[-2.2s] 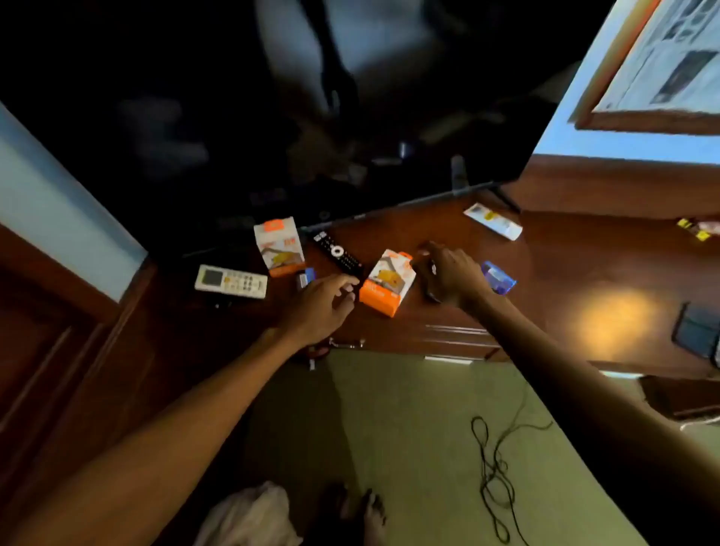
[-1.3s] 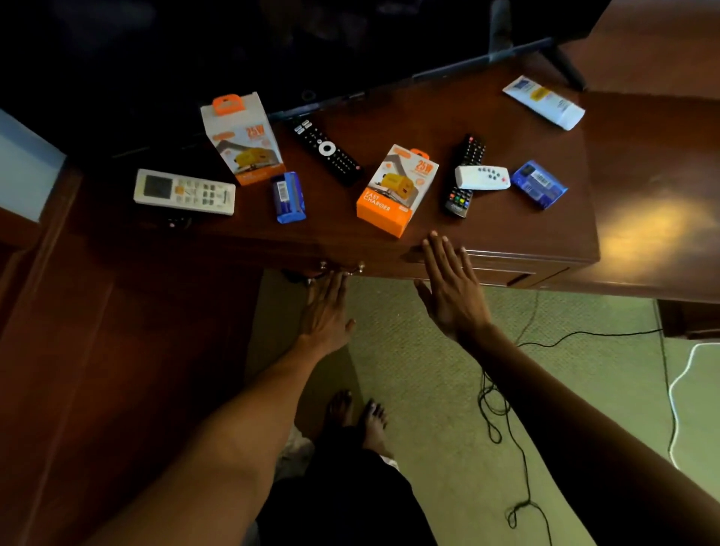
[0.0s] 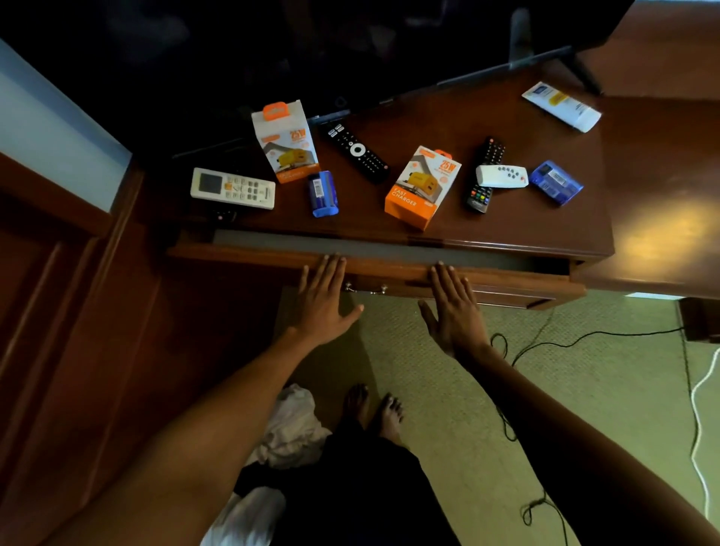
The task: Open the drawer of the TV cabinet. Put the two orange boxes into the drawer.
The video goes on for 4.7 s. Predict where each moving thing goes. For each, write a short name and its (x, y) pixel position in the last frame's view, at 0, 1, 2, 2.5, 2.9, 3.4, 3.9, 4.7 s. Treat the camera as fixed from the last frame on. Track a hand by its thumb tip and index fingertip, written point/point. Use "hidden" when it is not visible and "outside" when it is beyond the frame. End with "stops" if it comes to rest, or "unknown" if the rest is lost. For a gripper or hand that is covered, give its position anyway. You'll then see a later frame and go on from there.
wooden drawer with pale lining: (377, 266) (364, 293) (373, 308) stops
orange and white charger box: (286, 142) (286, 142) (287, 139) (313, 121) (355, 115) (348, 116) (242, 242) (246, 307)
orange and white charger box: (423, 187) (423, 187) (417, 190) (421, 194) (419, 193) (418, 189) (314, 257) (280, 295)
left hand: (363, 306)/(339, 257) (332, 359)/(325, 320) (287, 155)/(254, 109) (294, 127)/(295, 67) (341, 98)/(344, 42) (328, 93)/(319, 30) (220, 233)/(204, 184) (225, 283)/(241, 270)
right hand: (423, 303)/(437, 272) (429, 373)/(439, 338) (405, 188)/(424, 162) (410, 179)/(441, 127) (408, 177)/(434, 143) (412, 168)/(435, 139) (294, 245)/(293, 201) (271, 278)/(282, 257)

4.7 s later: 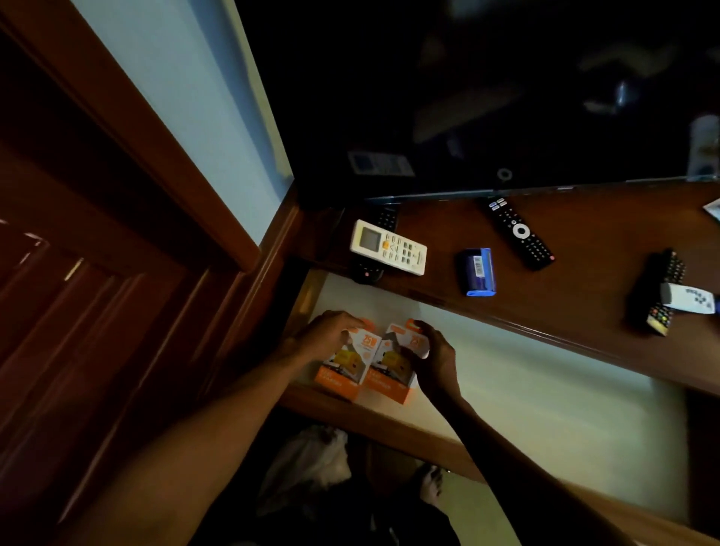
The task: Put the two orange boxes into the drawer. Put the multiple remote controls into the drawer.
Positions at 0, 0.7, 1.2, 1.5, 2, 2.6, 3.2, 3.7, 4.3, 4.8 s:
orange and white charger box: (348, 360) (320, 359) (312, 357) (318, 353) stops
orange and white charger box: (395, 361) (359, 369) (353, 366) (358, 369) stops
white air-conditioner remote with display: (389, 248) (389, 248) (389, 248) (389, 248) (405, 242) (454, 237) (445, 312) (413, 370) (397, 378) (394, 378)
slim black remote with white ring: (521, 232) (521, 232) (521, 232) (521, 232) (521, 232) (518, 229) (546, 267) (474, 377) (445, 375) (421, 378)
left hand: (344, 337)/(361, 325) (321, 341)/(337, 324) (324, 320)/(330, 302) (354, 238)/(335, 221) (390, 227)/(386, 205) (444, 206)/(444, 196) (440, 275)/(444, 265) (407, 341)/(413, 336) (402, 345)/(407, 343) (399, 351)/(403, 339)
right hand: (402, 348)/(414, 325) (360, 379)/(377, 336) (356, 371)/(374, 327) (387, 316)/(398, 300) (498, 284)/(507, 274) (525, 255)/(528, 226) (550, 312)/(554, 273) (487, 421)/(482, 389) (447, 408)/(456, 376) (428, 411)/(431, 366)

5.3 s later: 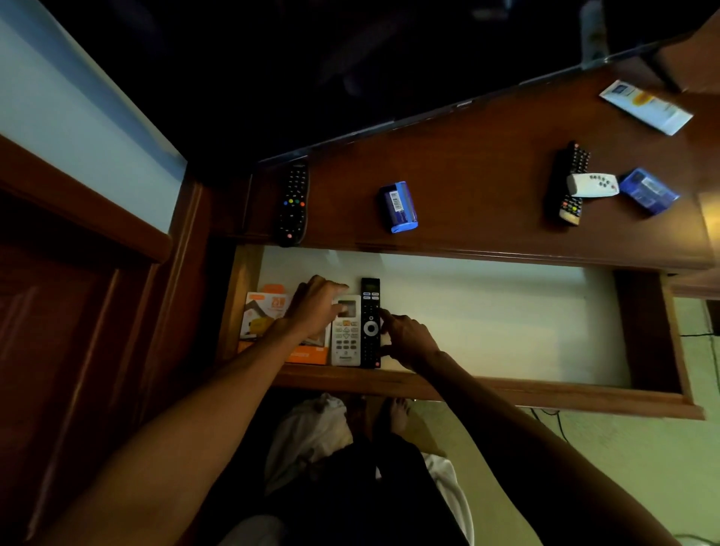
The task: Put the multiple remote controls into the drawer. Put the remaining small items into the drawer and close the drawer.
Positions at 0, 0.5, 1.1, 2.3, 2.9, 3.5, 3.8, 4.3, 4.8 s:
rounded black remote: (294, 204) (294, 204) (295, 213) (413, 315) (397, 327) (418, 331) stops
small white remote: (593, 185) (593, 185) (593, 185) (593, 185) (593, 185) (593, 185) (593, 185) (597, 180) outside
small blue pack: (399, 207) (399, 207) (393, 205) (447, 314) (423, 327) (423, 340) stops
left hand: (346, 307)/(346, 287) (309, 223)/(282, 200) (303, 248)/(274, 210) (414, 290)/(411, 274) (394, 291)/(396, 283) (423, 280)/(424, 271) (512, 209)/(513, 202) (575, 134)/(570, 129) (655, 198)/(679, 153)
right hand: (378, 351)/(376, 307) (368, 270)/(373, 256) (386, 230)/(396, 182) (439, 331)/(450, 294) (417, 348)/(427, 306) (462, 319)/(466, 300) (579, 239)/(582, 223) (609, 192)/(593, 164) outside

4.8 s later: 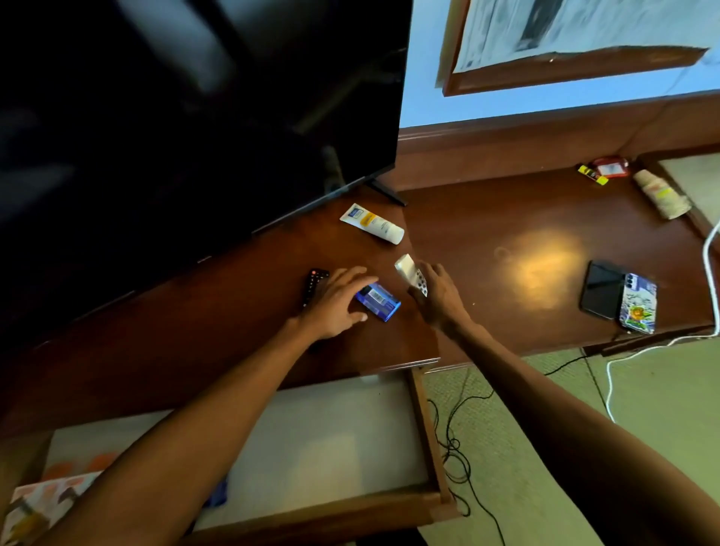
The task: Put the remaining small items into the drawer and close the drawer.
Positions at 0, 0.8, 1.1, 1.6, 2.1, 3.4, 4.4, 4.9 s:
black remote with coloured buttons: (315, 292) (315, 292) (315, 292) (315, 292) (315, 292) (315, 292) (303, 300) (256, 411)
small white remote: (412, 275) (338, 364) (279, 461) (280, 460) (266, 477) (259, 488) stops
small blue pack: (378, 301) (295, 389) (241, 467) (245, 462) (238, 489) (236, 496) stops
white and yellow cream tube: (372, 223) (372, 223) (372, 223) (372, 223) (372, 223) (372, 223) (353, 238) (307, 359)
left hand: (365, 316)/(373, 276) (285, 416)/(294, 373) (230, 491)/(241, 447) (251, 478)/(236, 446) (226, 493)/(231, 460) (275, 349)/(274, 332) (319, 277)/(305, 251) (278, 380)/(267, 346)
right hand: (410, 288)/(416, 265) (329, 380)/(343, 343) (267, 476)/(280, 423) (272, 474)/(285, 431) (263, 483)/(271, 442) (310, 369)/(318, 359) (363, 253)/(361, 230) (316, 383)/(313, 346)

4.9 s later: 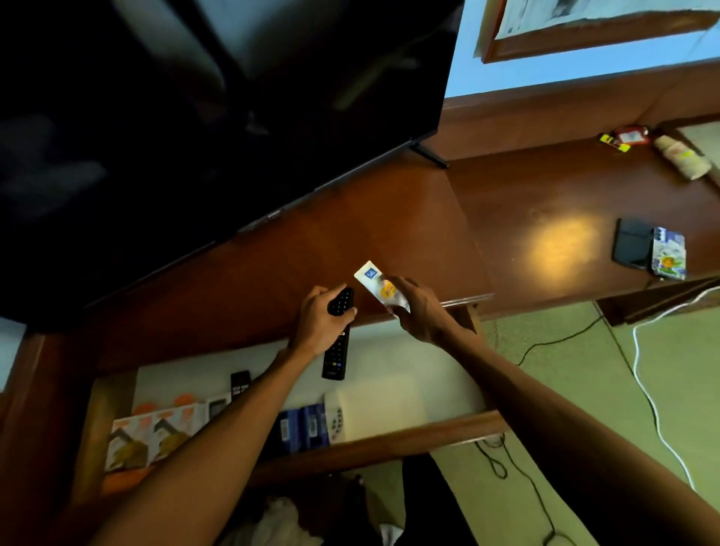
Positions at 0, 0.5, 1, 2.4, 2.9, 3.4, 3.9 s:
wooden drawer with pale lining: (292, 400) (292, 400) (292, 400) (298, 404) (289, 399) (290, 367) (292, 349)
black remote with coloured buttons: (339, 334) (346, 395) (351, 397) (314, 408) (314, 408) hidden hidden
white and yellow cream tube: (382, 287) (394, 365) (388, 377) (337, 404) (337, 404) hidden hidden
left hand: (355, 308)/(341, 282) (363, 372)/(355, 343) (362, 372)/(345, 354) (254, 510)/(258, 448) (235, 481)/(244, 414) (239, 397)/(219, 329) (238, 352)/(221, 303)
right hand: (390, 311)/(385, 278) (401, 387)/(397, 349) (390, 395)/(393, 361) (337, 477)/(331, 432) (327, 476)/(318, 412) (314, 386)/(321, 312) (312, 333)/(319, 291)

